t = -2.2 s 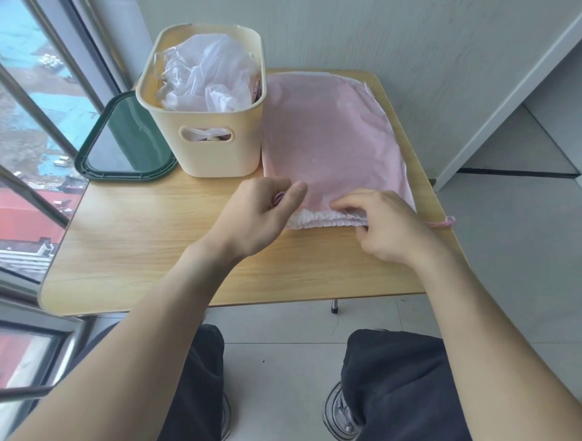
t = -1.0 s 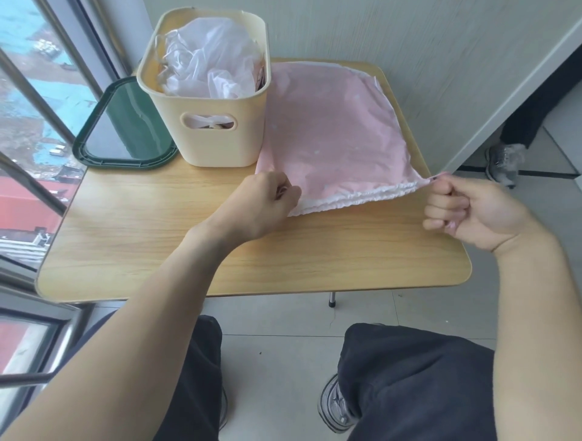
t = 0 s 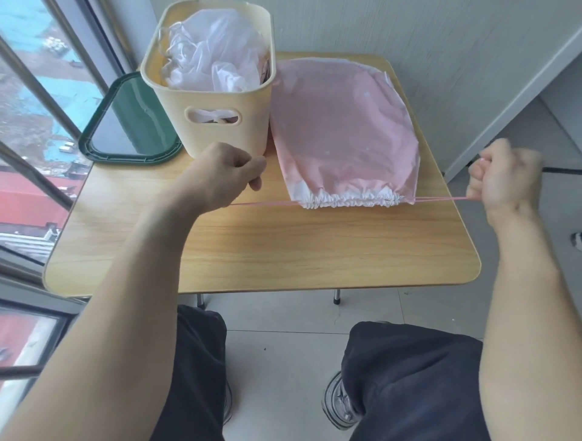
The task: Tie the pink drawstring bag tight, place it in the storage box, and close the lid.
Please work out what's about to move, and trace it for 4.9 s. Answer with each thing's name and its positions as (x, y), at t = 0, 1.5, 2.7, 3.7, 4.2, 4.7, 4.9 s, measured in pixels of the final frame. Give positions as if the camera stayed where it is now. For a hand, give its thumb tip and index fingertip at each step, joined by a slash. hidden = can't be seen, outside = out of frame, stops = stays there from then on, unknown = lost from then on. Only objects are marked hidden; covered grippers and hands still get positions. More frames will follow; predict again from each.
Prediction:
pink drawstring bag: (346, 132) (348, 124) (359, 146) (357, 149) (342, 150) (348, 155) (348, 156)
left hand: (264, 160)/(256, 190) (267, 126)/(244, 162) (305, 122)/(280, 156) (311, 140)/(303, 146) (300, 192)/(287, 192) (313, 188)/(284, 197) (306, 187)/(290, 195)
right hand: (487, 156)/(498, 171) (433, 135)/(422, 159) (334, 181)/(346, 208) (313, 202)/(326, 216) (370, 143)/(370, 149) (337, 200)/(380, 218) (333, 218)/(362, 227)

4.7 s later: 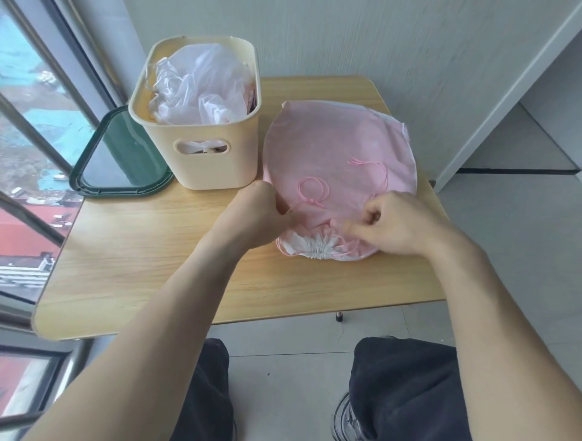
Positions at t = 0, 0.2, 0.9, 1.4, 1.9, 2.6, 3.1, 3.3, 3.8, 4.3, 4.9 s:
pink drawstring bag: (338, 175) (338, 177) (344, 173) (348, 158) (354, 158) (351, 155) (340, 154) (339, 155) (339, 157) (346, 158) (349, 161)
left hand: (306, 210)/(277, 220) (299, 209)/(284, 218) (311, 206)/(317, 194) (324, 191)/(325, 187) (339, 170)/(331, 155) (326, 204)/(326, 179) (342, 217)/(346, 194) (341, 209)/(350, 202) (328, 220)/(325, 230) (361, 217)/(328, 206) (341, 220)/(355, 218)
right hand: (330, 222)/(374, 235) (328, 239)/(358, 246) (333, 239)/(379, 236) (347, 180)/(349, 188) (329, 202)/(345, 231) (350, 187)/(335, 202) (353, 182)/(336, 204) (354, 184)/(339, 206) (338, 189)/(325, 212) (338, 185)/(322, 207) (352, 183)/(334, 199)

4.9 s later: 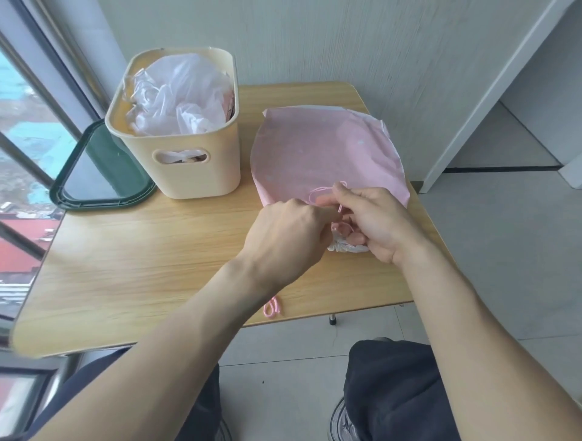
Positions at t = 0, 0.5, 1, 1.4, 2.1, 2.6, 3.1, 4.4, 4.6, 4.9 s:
pink drawstring bag: (327, 166) (324, 168) (321, 158) (317, 159) (321, 155) (323, 148) (326, 149) (338, 164) (339, 160) (339, 157)
left hand: (321, 224)/(336, 222) (308, 233)/(292, 219) (308, 212)/(311, 214) (302, 212)/(310, 219) (313, 211)/(313, 232) (278, 177)/(275, 201) (318, 174)/(319, 209) (346, 225)/(344, 250) (325, 206)/(331, 225) (327, 199)/(328, 223)
right hand: (333, 187)/(316, 204) (334, 187)/(338, 180) (312, 218)/(318, 204) (356, 174)/(344, 166) (317, 217)/(318, 219) (368, 172)/(365, 191) (333, 206)/(346, 223) (344, 197)/(336, 204) (343, 193)/(344, 197) (331, 229)/(331, 222)

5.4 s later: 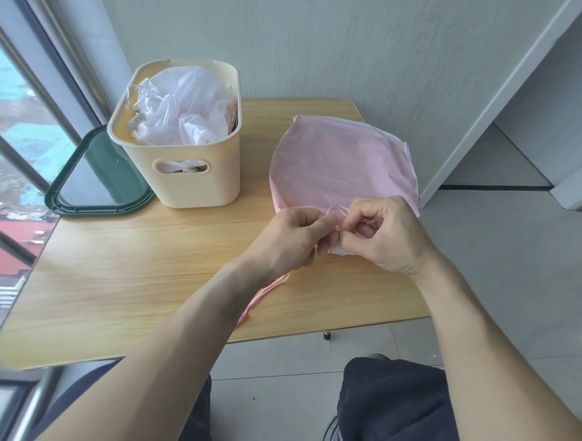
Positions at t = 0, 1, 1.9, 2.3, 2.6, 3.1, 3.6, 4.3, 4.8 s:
left hand: (336, 213)/(331, 242) (322, 207)/(321, 225) (311, 202)/(301, 215) (304, 198)/(293, 211) (307, 205)/(296, 218) (302, 194)/(291, 204) (304, 219)/(297, 211) (294, 219)/(295, 224) (300, 216)/(294, 231)
right hand: (329, 237)/(342, 239) (322, 203)/(328, 204) (312, 230)/(321, 232) (305, 229)/(307, 224) (308, 230)/(313, 231) (299, 211)/(308, 220) (307, 216)/(314, 221) (305, 228)/(309, 232) (305, 227)/(306, 219)

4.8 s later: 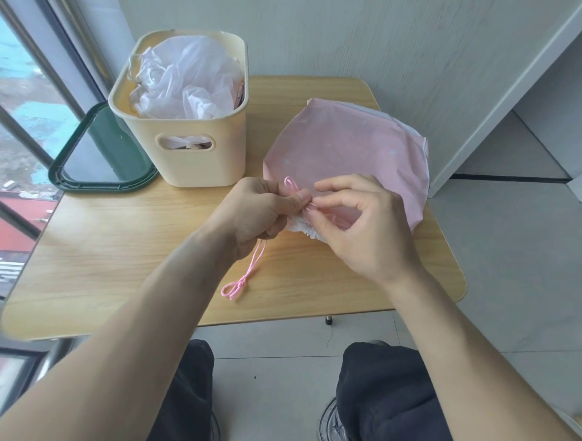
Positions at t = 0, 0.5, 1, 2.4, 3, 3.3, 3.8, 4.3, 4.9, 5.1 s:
pink drawstring bag: (347, 159) (348, 157) (350, 152) (353, 149) (353, 166) (356, 174) (348, 209) (328, 229) (319, 245) (318, 219)
left hand: (307, 198)/(300, 212) (298, 180)/(294, 198) (297, 171)/(293, 188) (270, 149)/(272, 179) (274, 145)/(264, 164) (300, 154)/(290, 179) (322, 174)/(315, 198) (291, 212)/(264, 180) (312, 225)/(295, 218) (302, 207)/(286, 195)
right hand: (312, 209)/(313, 201) (316, 210)/(317, 215) (312, 190)/(309, 191) (390, 170)/(398, 206) (350, 206)/(379, 229) (389, 187)/(382, 189) (406, 207)/(419, 219) (389, 221)/(399, 218) (387, 202)/(419, 188) (373, 187)/(365, 195)

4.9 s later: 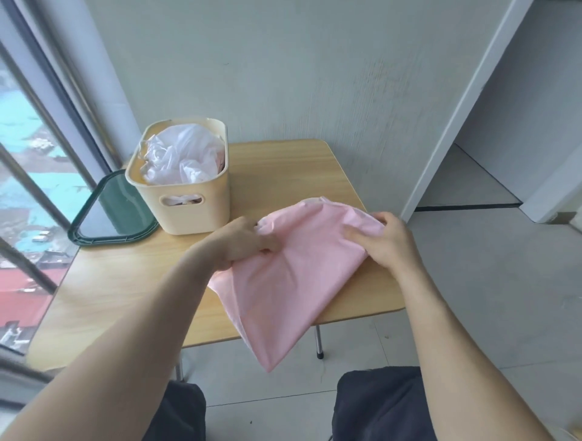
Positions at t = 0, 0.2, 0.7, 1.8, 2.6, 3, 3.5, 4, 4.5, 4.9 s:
pink drawstring bag: (291, 271) (286, 248) (265, 223) (181, 149) (199, 171) (204, 174) (217, 160) (222, 161) (217, 155) (215, 155)
cream plastic storage box: (182, 183) (182, 183) (182, 183) (182, 183) (182, 183) (182, 183) (204, 179) (213, 181) (217, 171) (218, 172)
left hand: (282, 253)/(270, 250) (272, 240)/(261, 233) (225, 161)/(263, 180) (161, 133)/(171, 137) (188, 205)/(191, 150) (176, 195)/(185, 139) (208, 170)/(209, 141) (203, 195)/(212, 146) (197, 174)/(199, 135) (198, 155)/(195, 157)
right hand: (340, 231)/(366, 219) (323, 220)/(321, 227) (282, 184)/(300, 199) (178, 169)/(178, 135) (207, 162)/(180, 118) (191, 179)/(189, 142) (199, 181)/(214, 155) (211, 184)/(248, 167) (246, 172)/(250, 168) (232, 171)/(204, 132)

